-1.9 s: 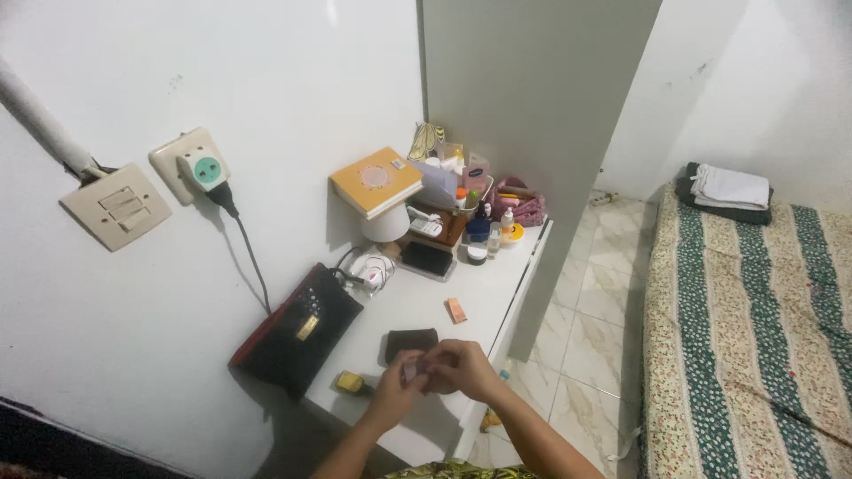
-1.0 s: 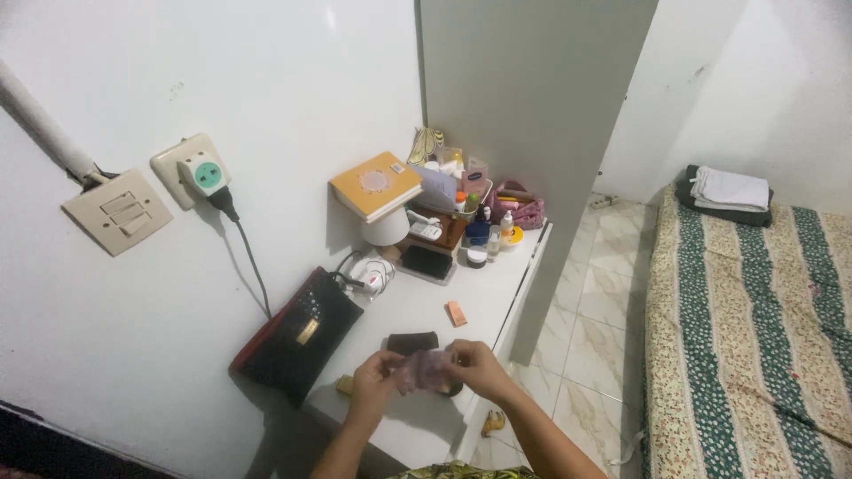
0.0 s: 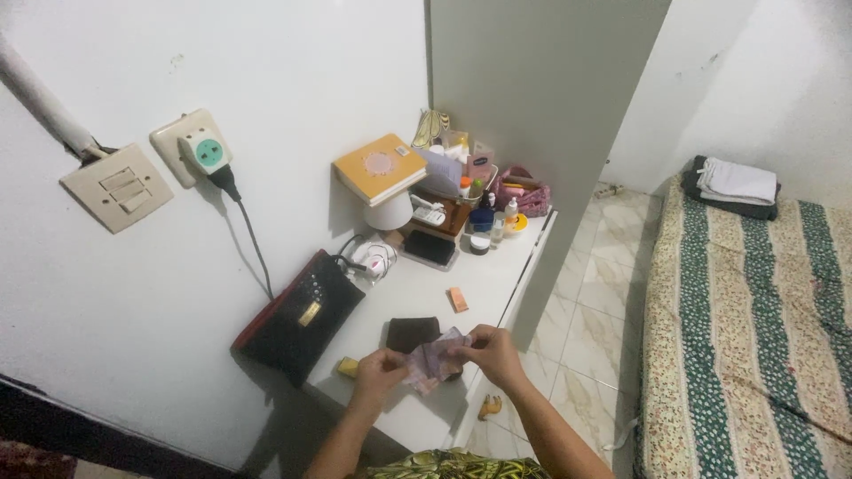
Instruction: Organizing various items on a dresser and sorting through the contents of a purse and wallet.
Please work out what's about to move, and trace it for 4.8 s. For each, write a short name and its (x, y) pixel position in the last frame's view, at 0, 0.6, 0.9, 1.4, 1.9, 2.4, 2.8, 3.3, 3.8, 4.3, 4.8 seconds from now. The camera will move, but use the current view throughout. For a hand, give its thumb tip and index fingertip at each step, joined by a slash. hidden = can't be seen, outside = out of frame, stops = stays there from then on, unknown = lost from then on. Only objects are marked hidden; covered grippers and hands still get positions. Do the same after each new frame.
purple banknote: (433, 362) (430, 380) (432, 375) (429, 377) (442, 396) (434, 390) (434, 387) (439, 383) (437, 373) (437, 379) (435, 381)
left hand: (408, 372)/(405, 365) (412, 391)/(418, 371) (410, 387)/(408, 372) (408, 392)/(408, 368) (418, 415)/(452, 387) (423, 411)/(441, 365) (418, 413)/(439, 368) (430, 394)/(440, 366) (419, 389)/(421, 353) (419, 392)/(422, 361) (411, 389)/(426, 373)
right hand: (454, 351)/(464, 351) (448, 368)/(450, 365) (446, 364)/(454, 360) (444, 362)/(458, 362) (446, 367)/(460, 368) (451, 380)/(461, 370) (452, 366)/(459, 364) (455, 370)/(455, 368) (462, 363)/(470, 363) (465, 371)/(461, 367) (465, 369)/(459, 371)

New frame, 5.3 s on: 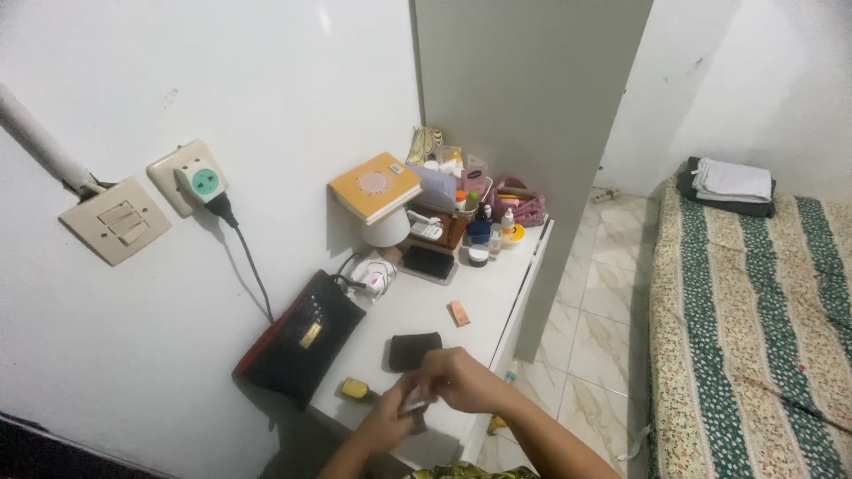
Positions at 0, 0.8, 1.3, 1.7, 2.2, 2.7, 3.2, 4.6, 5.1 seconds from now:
purple banknote: (414, 402) (394, 374) (390, 384) (384, 382) (392, 372) (413, 332) (400, 340) (384, 334) (386, 341)
orange banknote: (458, 313) (458, 313) (451, 318) (453, 324) (451, 335) (426, 343) (424, 347) (409, 346) (419, 345)
left hand: (420, 416)/(429, 382) (399, 369)/(413, 376) (390, 365)/(400, 384) (390, 371)/(396, 377) (402, 354)/(401, 369) (445, 344)/(425, 339) (430, 355)/(414, 347) (409, 354)/(403, 337) (409, 354)/(399, 343)
right hand: (438, 388)/(421, 392) (466, 351)/(450, 346) (454, 337)/(448, 331) (454, 332)/(456, 319) (457, 340)/(459, 333) (438, 348)/(453, 338) (431, 350)/(441, 330) (441, 345)/(444, 339) (465, 341)/(458, 331)

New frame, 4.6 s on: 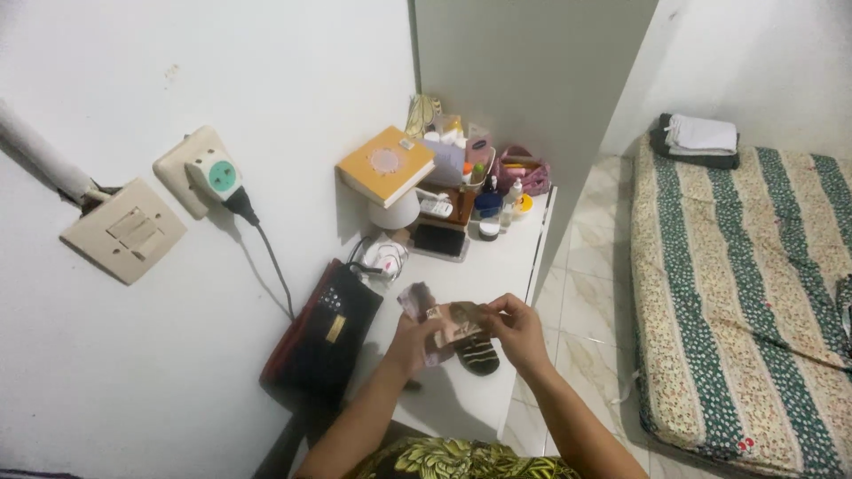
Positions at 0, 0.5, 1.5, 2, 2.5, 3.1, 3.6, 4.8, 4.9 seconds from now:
purple banknote: (421, 313) (424, 320) (460, 347) (459, 342) (449, 335) (462, 315) hidden hidden hidden
orange banknote: (457, 322) (469, 320) (468, 344) (468, 355) (453, 338) (464, 316) (486, 328) (486, 309) (487, 308)
small dark zip wallet: (439, 337) (439, 337) (439, 337) (439, 337) hidden hidden (461, 339) (453, 351) (453, 350)
left hand: (450, 330)/(440, 314) (451, 330)/(439, 321) (466, 370)/(485, 355) (424, 309)/(493, 326) (444, 313)/(462, 303) (453, 304)/(468, 296) (452, 357)/(454, 316) (460, 342)/(477, 319) (462, 343)/(478, 320)
right hand: (481, 318)/(484, 311) (506, 311)/(499, 302) (476, 328)/(464, 323) (464, 324)/(463, 326) (458, 346)/(459, 351) (473, 331)/(458, 328) (494, 326)/(497, 309) (479, 326)/(489, 317) (487, 325)/(491, 319)

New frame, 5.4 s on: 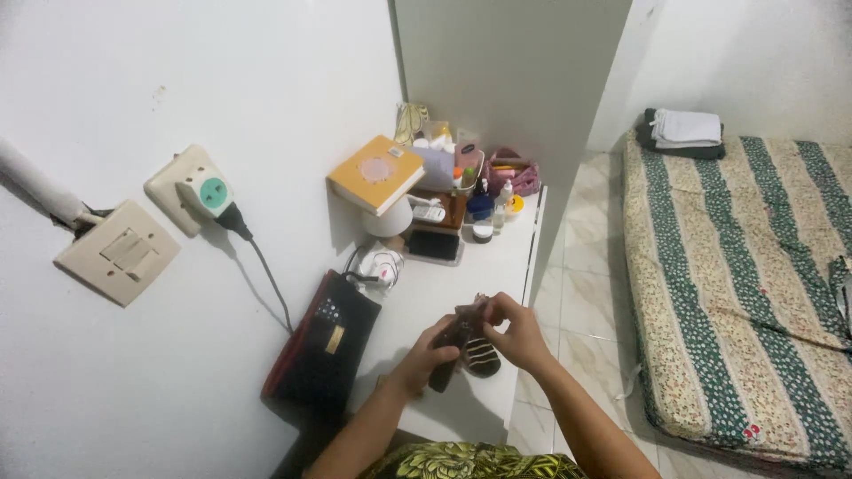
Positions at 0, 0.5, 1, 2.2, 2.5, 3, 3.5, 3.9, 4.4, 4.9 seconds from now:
orange banknote: (477, 309) (474, 313) (476, 315) (489, 374) (487, 372) (484, 368) (481, 365) (473, 320) (493, 302) (496, 310)
small dark zip wallet: (450, 351) (440, 353) (446, 351) (448, 331) (440, 327) (430, 319) (441, 327) (454, 337) (462, 342) (451, 352)
left hand: (461, 353)/(472, 326) (435, 352)/(463, 333) (458, 357)/(469, 328) (460, 355)/(448, 296) (462, 344)/(436, 306) (425, 300)/(413, 289) (454, 338)/(430, 309) (456, 354)/(435, 308) (446, 369)/(440, 319) (451, 360)/(433, 321)
right hand: (483, 327)/(485, 319) (482, 319)/(490, 319) (481, 320)/(482, 307) (494, 366)/(466, 345) (491, 363)/(471, 339) (465, 375)/(458, 344) (488, 357)/(471, 329) (474, 319)/(487, 282) (494, 300)/(514, 277) (501, 317)/(522, 298)

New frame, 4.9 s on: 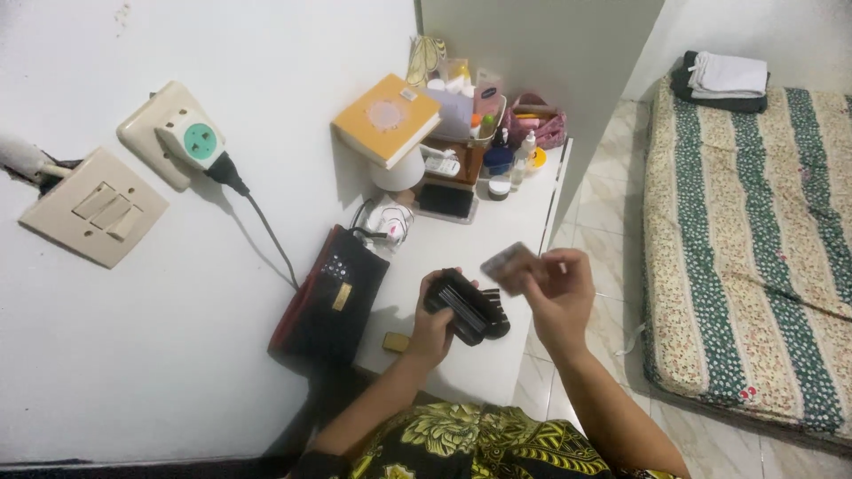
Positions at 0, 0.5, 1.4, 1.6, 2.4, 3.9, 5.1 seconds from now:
orange banknote: (511, 267) (473, 293) (457, 317) hidden hidden hidden hidden
small dark zip wallet: (461, 307) (471, 293) (469, 294) (465, 298) (458, 298) (460, 298) (303, 293)
left hand: (459, 315)/(442, 275) (473, 318)/(449, 266) (461, 304)/(442, 266) (465, 309)/(446, 264) (442, 303)/(425, 267) (456, 316)/(459, 282) (348, 321)/(304, 356)
right hand: (516, 275)/(541, 256) (480, 298)/(496, 288) (478, 333)/(471, 338) (492, 303)/(485, 302) (469, 320)/(470, 310) (491, 297)/(484, 313) (322, 288)/(298, 272)

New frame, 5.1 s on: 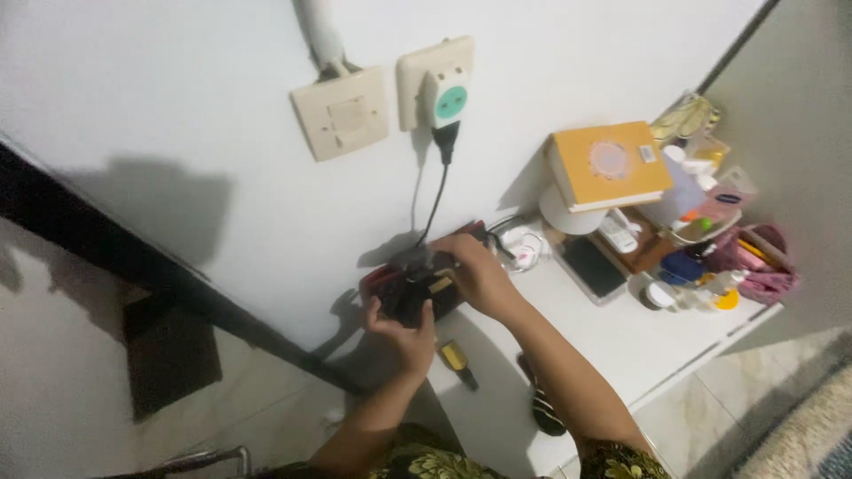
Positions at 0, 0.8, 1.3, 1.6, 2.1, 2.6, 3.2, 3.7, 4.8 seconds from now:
small dark zip wallet: (425, 262) (393, 264) (393, 269) hidden hidden hidden hidden hidden hidden
black purse with red trim: (423, 285) (433, 280) (436, 275) stops
small yellow bottle with black cap: (458, 363) (458, 363) (458, 363) (458, 363) (458, 363) (462, 370) (439, 320) (435, 321) (430, 323)
dark striped sock: (543, 403) (543, 403) (543, 403) (543, 403) (545, 377) (539, 388) (542, 388) stops
left hand: (430, 300)/(380, 298) (437, 315)/(389, 297) (440, 308)/(382, 291) (437, 305)/(383, 284) (458, 353)/(437, 317) (447, 359)/(460, 343) (432, 318)/(427, 297) (429, 318)/(423, 303) (424, 324)/(414, 303)
right hand: (440, 269)/(434, 244) (403, 269)/(389, 246) (407, 268)/(396, 255) (486, 304)/(478, 284) (526, 402)/(535, 369) (530, 406)/(532, 379) (534, 411)/(532, 378) (530, 405)/(532, 379) (531, 414)/(532, 381)

